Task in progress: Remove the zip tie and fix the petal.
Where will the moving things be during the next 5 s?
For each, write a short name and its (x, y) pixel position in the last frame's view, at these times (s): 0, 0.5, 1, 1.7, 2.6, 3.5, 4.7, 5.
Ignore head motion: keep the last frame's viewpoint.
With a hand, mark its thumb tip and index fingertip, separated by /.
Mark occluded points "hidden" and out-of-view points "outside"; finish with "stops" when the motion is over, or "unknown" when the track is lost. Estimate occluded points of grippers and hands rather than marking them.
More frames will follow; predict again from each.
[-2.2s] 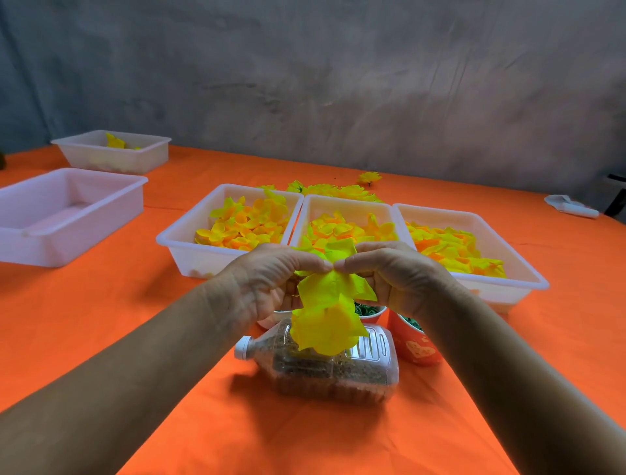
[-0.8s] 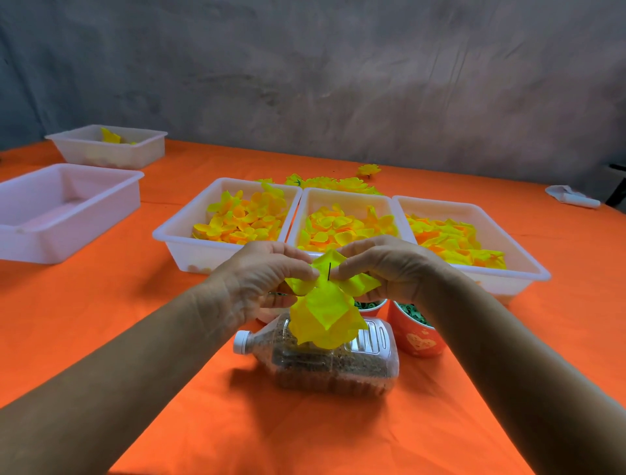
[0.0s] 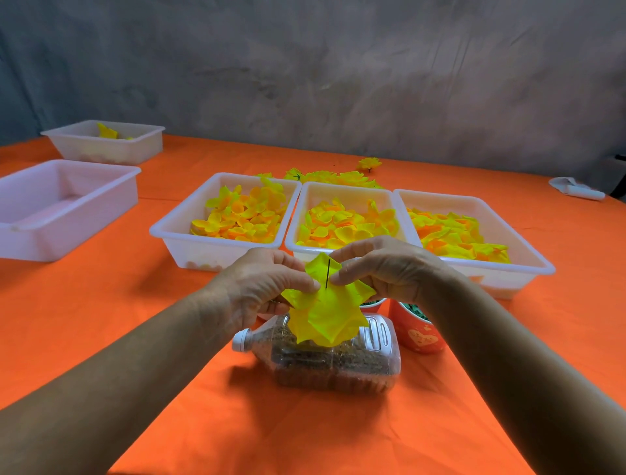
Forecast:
yellow fabric petal layer: (328, 292) (327, 297) (327, 298) (325, 299) (322, 307) (334, 313) stops
left hand: (319, 287)/(312, 270) (321, 291)/(314, 271) (323, 293)/(318, 268) (324, 302)/(317, 266) (317, 297)/(309, 276) (342, 298)/(328, 296) (335, 306)/(326, 299) (333, 305)/(327, 300)
right hand: (331, 287)/(324, 265) (327, 289)/(321, 267) (328, 292)/(318, 262) (326, 298)/(315, 261) (329, 299)/(325, 278) (340, 298)/(342, 282) (457, 253)/(454, 256) (458, 250)/(454, 248)

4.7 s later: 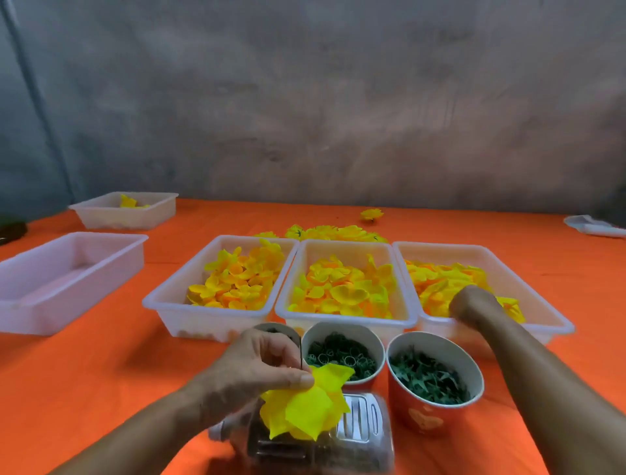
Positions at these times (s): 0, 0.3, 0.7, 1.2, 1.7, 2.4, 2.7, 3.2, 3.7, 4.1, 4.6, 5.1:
yellow fabric petal layer: hidden hidden hidden hidden hidden hidden (480, 261) (462, 251) (362, 283) (319, 290) (315, 295) (302, 317)
left hand: (312, 393)/(302, 385) (311, 390)/(305, 384) (312, 387)/(302, 383) (315, 393)/(298, 385) (312, 389)/(297, 382) (311, 389)/(298, 383) (313, 387)/(302, 380) (312, 388)/(306, 376) (285, 298)/(303, 303) (315, 297)/(308, 296) (308, 286)/(311, 294) (293, 315)/(299, 307)
right hand: (463, 311)/(460, 315) (463, 309)/(459, 305) (454, 309)/(449, 297) (464, 278)/(465, 280) (437, 286)/(443, 288) (462, 301)/(467, 292) (482, 268)/(488, 282) (469, 249)/(461, 257) (369, 278)/(360, 305) (348, 273)/(312, 308) (318, 301)/(308, 280) (303, 327)/(293, 306)

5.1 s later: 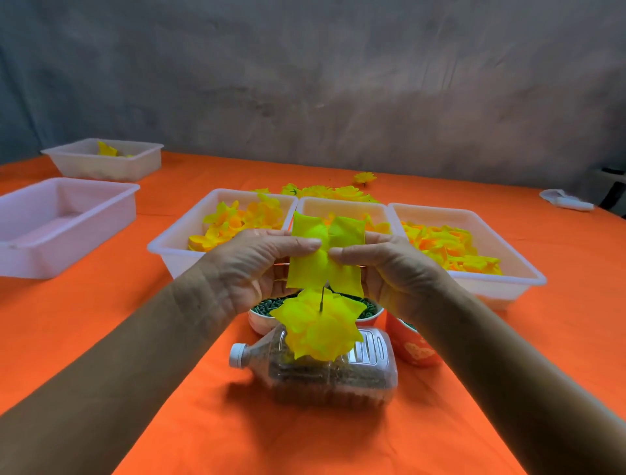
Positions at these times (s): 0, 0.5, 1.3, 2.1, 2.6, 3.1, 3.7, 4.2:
yellow fabric petal layer: (327, 253) (326, 263) (325, 274) (324, 278) (323, 280) (325, 281) (324, 285) (325, 290)
left hand: (321, 249)/(323, 245) (324, 253)/(323, 250) (325, 274)/(321, 253) (322, 283)/(319, 252) (319, 281)/(322, 254) (322, 280)/(321, 256) (322, 282)/(323, 261) (321, 283)/(324, 264)
right hand: (330, 260)/(317, 244) (335, 271)/(333, 253) (323, 277)/(326, 255) (323, 282)/(337, 255) (328, 285)/(340, 261) (328, 285)/(318, 266) (322, 285)/(336, 265) (324, 284)/(333, 274)

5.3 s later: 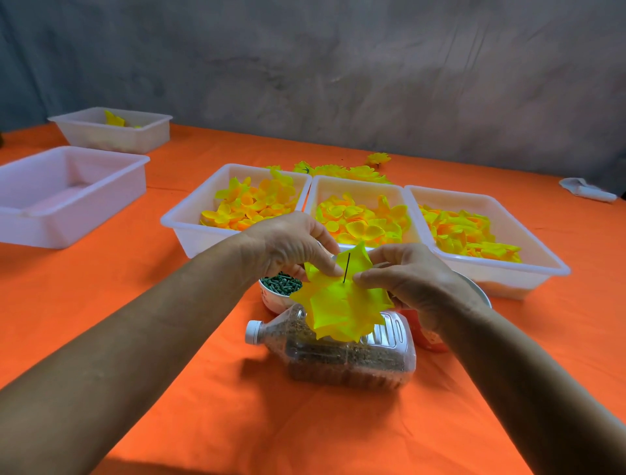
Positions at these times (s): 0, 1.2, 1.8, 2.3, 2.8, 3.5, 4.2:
yellow fabric petal layer: (343, 289) (339, 301) (338, 303) (337, 306) (340, 316) (348, 308) (349, 306)
left hand: (341, 274)/(343, 256) (339, 290)/(342, 270) (342, 284)/(346, 277) (340, 299)/(339, 289) (349, 296)/(338, 297) (357, 295)/(347, 290) (359, 296)/(346, 290)
right hand: (348, 278)/(351, 272) (341, 296)/(359, 269) (338, 292)/(340, 285) (337, 295)/(338, 295) (347, 301)/(342, 295) (431, 309)/(425, 294) (448, 286)/(455, 286)

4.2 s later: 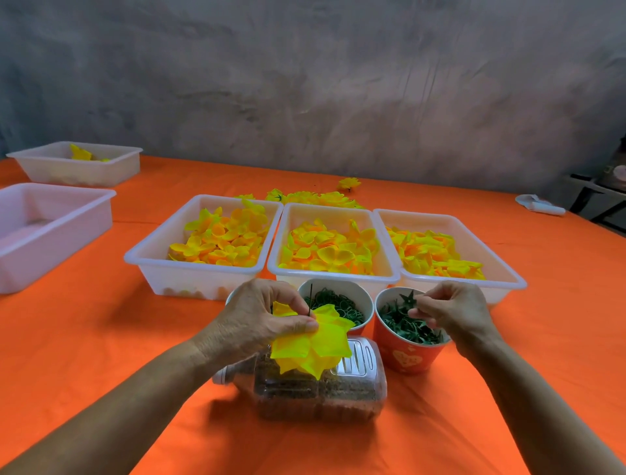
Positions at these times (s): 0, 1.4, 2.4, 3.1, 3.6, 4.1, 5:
green plastic calyx: (409, 302) (317, 265) (311, 290) (309, 290) (312, 289) stops
left hand: (324, 326)/(312, 320) (315, 264)/(318, 251) (306, 285)/(305, 282) (305, 284)/(311, 280) (308, 280)/(311, 278) (313, 285)/(310, 275) (313, 283)/(316, 277)
right hand: (415, 308)/(421, 306) (315, 268)/(316, 260) (316, 290)/(315, 284) (310, 291)/(309, 279) (321, 291)/(311, 279) (313, 294)/(305, 282) (313, 295)/(300, 282)

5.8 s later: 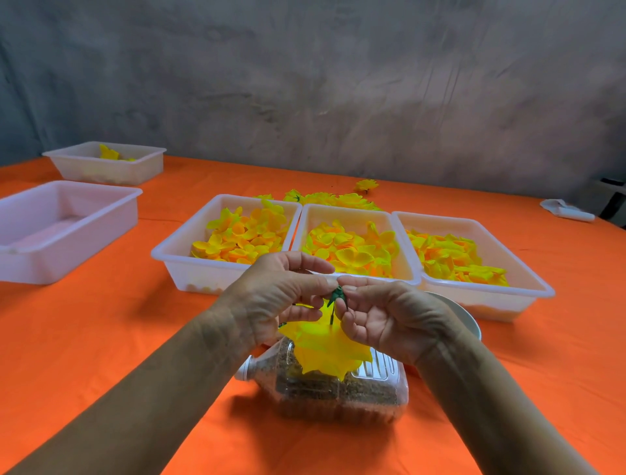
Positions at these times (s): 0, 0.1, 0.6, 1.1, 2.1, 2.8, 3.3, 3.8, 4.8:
green plastic calyx: (336, 295) (336, 294) (338, 291) (351, 276) (333, 286) (335, 300) (334, 301) (331, 312) (330, 325)
left hand: (338, 284)/(335, 273) (337, 283)/(333, 273) (333, 288)/(340, 280) (338, 300)/(335, 294) (328, 272)/(336, 281) (334, 296)/(332, 293) (330, 296)/(327, 293) (331, 303)/(328, 303) (332, 318)/(331, 316)
right hand: (338, 301)/(328, 286) (335, 300)/(328, 287) (339, 296)/(316, 280) (355, 281)/(347, 268) (339, 291)/(334, 279) (335, 299)/(327, 290) (340, 302)/(331, 291) (331, 311)/(327, 297) (323, 320)/(326, 318)

